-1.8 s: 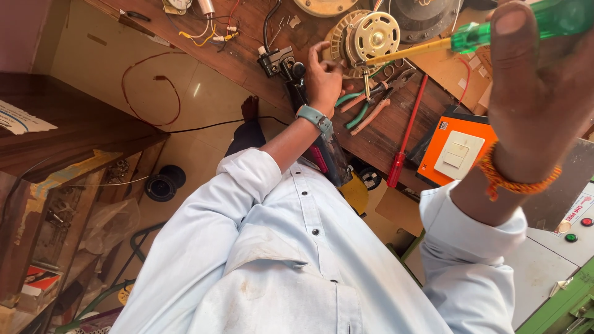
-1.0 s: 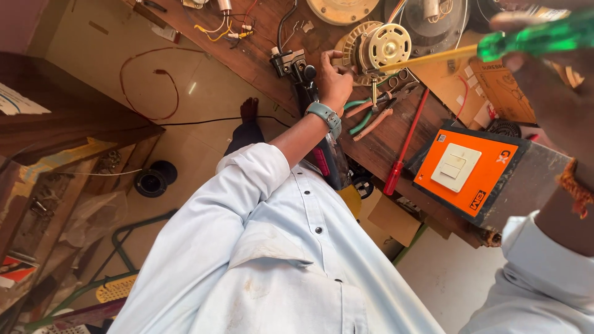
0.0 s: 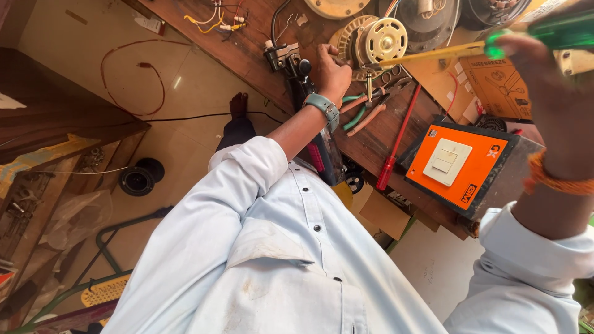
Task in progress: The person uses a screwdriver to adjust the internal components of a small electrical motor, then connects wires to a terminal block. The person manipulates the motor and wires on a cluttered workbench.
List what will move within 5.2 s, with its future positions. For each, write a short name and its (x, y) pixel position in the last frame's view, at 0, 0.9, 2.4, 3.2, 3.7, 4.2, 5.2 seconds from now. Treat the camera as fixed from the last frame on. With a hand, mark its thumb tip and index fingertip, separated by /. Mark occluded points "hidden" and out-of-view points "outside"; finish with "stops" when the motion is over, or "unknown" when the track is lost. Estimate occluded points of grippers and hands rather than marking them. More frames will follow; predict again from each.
screwdriver with green handle and yellow shaft: (481, 47) (377, 94) (496, 104) (486, 32) (470, 44) (480, 49) (494, 35)
left hand: (347, 65)/(336, 50) (352, 64)/(338, 45) (346, 57)/(340, 51) (347, 53)/(337, 38) (350, 51)/(347, 50) (352, 50)/(351, 54) (356, 63)/(349, 58)
right hand: (524, 37)/(522, 25) (397, 88)/(412, 64) (549, 119)/(557, 115) (534, 45)/(554, 26) (531, 58)/(544, 35) (529, 45)/(553, 23) (536, 38)/(585, 7)

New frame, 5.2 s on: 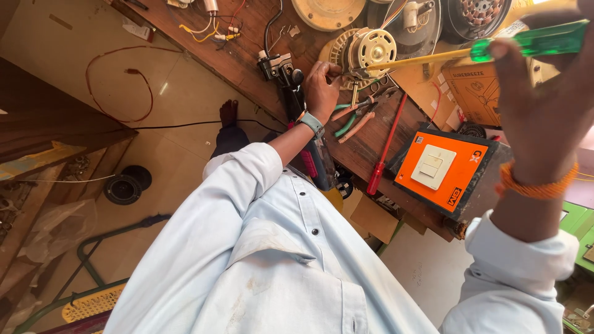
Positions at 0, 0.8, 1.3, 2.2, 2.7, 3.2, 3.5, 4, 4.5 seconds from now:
screwdriver with green handle and yellow shaft: (469, 53) (458, 42) (435, 44) (444, 23) (421, 25) (452, 25) (434, 29) (451, 24) (460, 33)
small brass-colored electric motor: (369, 54) (370, 52) (358, 50) (350, 45) (349, 46) (351, 45) stops
left hand: (345, 74)/(339, 69) (342, 68)/(336, 62) (335, 57)/(332, 44) (333, 54)/(328, 46) (331, 57)/(328, 45) (333, 57)/(327, 46) (334, 57)/(327, 49) stops
right hand: (504, 56)/(543, 31) (498, 51)/(551, 9) (452, 24)/outside (455, 3)/outside (428, 11)/outside (447, 21)/outside (443, 11)/outside (454, 25)/outside (450, 36)/outside

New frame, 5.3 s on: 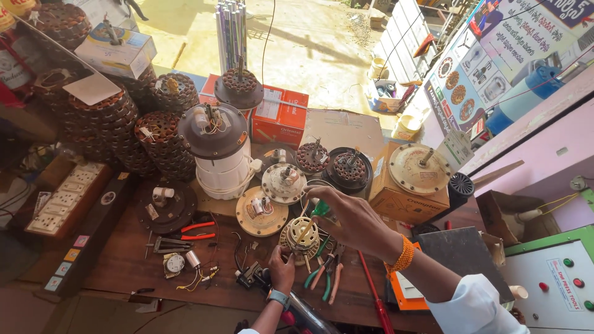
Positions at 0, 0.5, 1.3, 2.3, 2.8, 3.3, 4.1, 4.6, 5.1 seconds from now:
screwdriver with green handle and yellow shaft: (314, 220) (316, 218) (317, 221) (318, 229) (306, 224) (309, 221) (310, 227) (314, 241) (317, 232)
small brass-colored electric motor: (301, 236) (302, 236) (303, 234) (304, 235) (303, 235) (303, 234) (309, 241) (314, 242) (316, 246)
left hand: (295, 251)/(288, 250) (300, 248)/(288, 241) (301, 248)/(292, 244) (300, 251)/(293, 253) (299, 251)/(291, 250) (301, 249)/(292, 248) (290, 244)/(285, 242) (312, 240)/(298, 231) (310, 240)/(301, 235)
right hand: (313, 221)/(311, 197) (314, 211)/(319, 189) (312, 217)/(316, 194) (321, 224)/(327, 202) (310, 227)/(304, 205) (318, 222)/(314, 196) (323, 231)/(328, 211) (342, 257)/(341, 260) (347, 233)/(347, 248)

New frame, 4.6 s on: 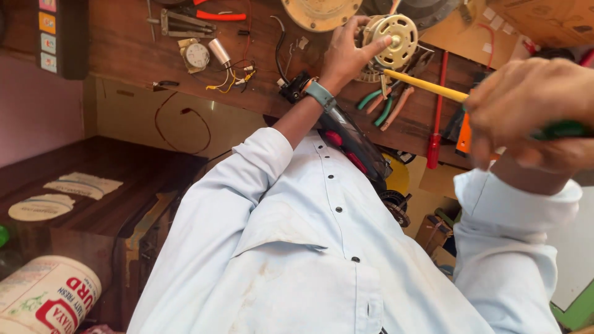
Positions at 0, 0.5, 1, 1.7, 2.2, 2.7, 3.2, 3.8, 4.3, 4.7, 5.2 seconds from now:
screwdriver with green handle and yellow shaft: (462, 97) (460, 70) (466, 81) (472, 74) (473, 106) (506, 108) (530, 75) (555, 41) (561, 61) (559, 59) (525, 26)
small brass-colored electric motor: (390, 43) (391, 49) (386, 56) (386, 61) (385, 58) (384, 60) (379, 47) (388, 58) stops
left hand: (390, 41)/(371, 18) (388, 40)/(372, 26) (349, 68)/(421, 30) (375, 88)/(404, 25) (367, 86)/(402, 23) (379, 81)/(395, 26) (365, 7)/outside (379, 35)/(386, 26) (380, 37)/(391, 31) (382, 37)/(392, 30) (368, 70)/(393, 9)
right hand: (520, 151)/(504, 147) (545, 101)/(505, 113) outside/(509, 187) (557, 119)/(554, 120) (565, 163)/(564, 145) outside unknown

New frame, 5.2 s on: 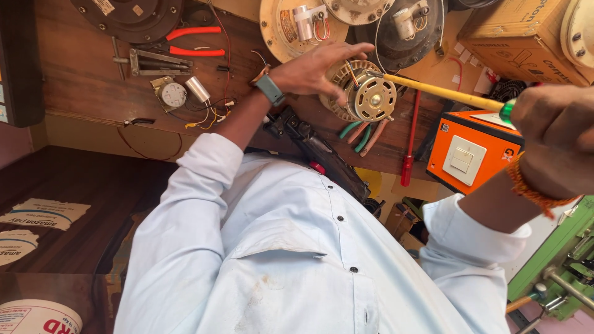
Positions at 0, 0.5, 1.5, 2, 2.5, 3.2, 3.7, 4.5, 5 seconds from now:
screwdriver with green handle and yellow shaft: (494, 106) (488, 120) (490, 114) (502, 101) (518, 180) (477, 164) (507, 120) (527, 120) (525, 115)
small brass-colored electric motor: (369, 96) (375, 100) (378, 100) (376, 98) (363, 96) (352, 103) (355, 106) stops
left hand: (348, 105)/(373, 49) (367, 121)/(376, 74) (370, 118)/(370, 76) (371, 114)/(369, 77) (354, 61)/(362, 53) (367, 82)/(367, 86) (364, 110)/(377, 78) (375, 96)/(365, 76) (371, 95)/(379, 68)
right hand: (583, 146)/(567, 149) (570, 179)/outside outside/(558, 144) outside/(579, 128) outside/(564, 226) (556, 221)/(520, 201) outside/(584, 218) outside/(582, 169) outside/(584, 176)

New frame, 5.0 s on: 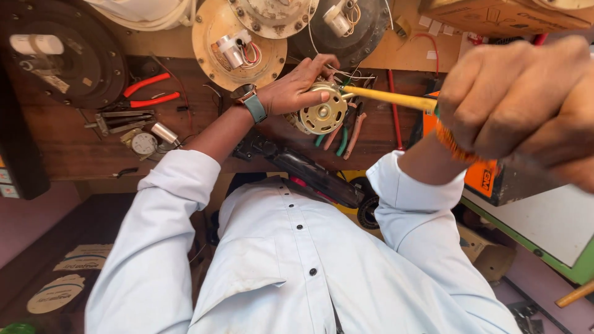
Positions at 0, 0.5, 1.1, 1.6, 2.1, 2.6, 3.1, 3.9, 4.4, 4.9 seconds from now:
screwdriver with green handle and yellow shaft: (429, 105) (423, 120) (400, 110) (423, 135) (394, 114) (433, 102) (443, 116) (421, 96) (404, 103) (371, 121)
small brass-colored electric motor: (320, 109) (319, 105) (317, 111) (317, 105) (325, 116) (330, 110) (326, 85) (333, 74) stops
left hand: (328, 96)/(335, 66) (327, 89)/(322, 76) (325, 95)/(321, 83) (328, 81)/(324, 76) (332, 75)/(324, 52) (337, 62)/(328, 59) (299, 105)/(291, 98) (312, 90)/(299, 84) (310, 86)/(301, 81) (314, 90)/(302, 80)
right hand: (581, 191)/(517, 162) (533, 173)/(498, 173) (464, 158)/(500, 133) (589, 198)/(483, 138) (452, 186)/(503, 153) (544, 107)/(519, 114) outside/(555, 130) (577, 91)/(530, 91) (547, 96)/(507, 100) (467, 117)/(451, 110)

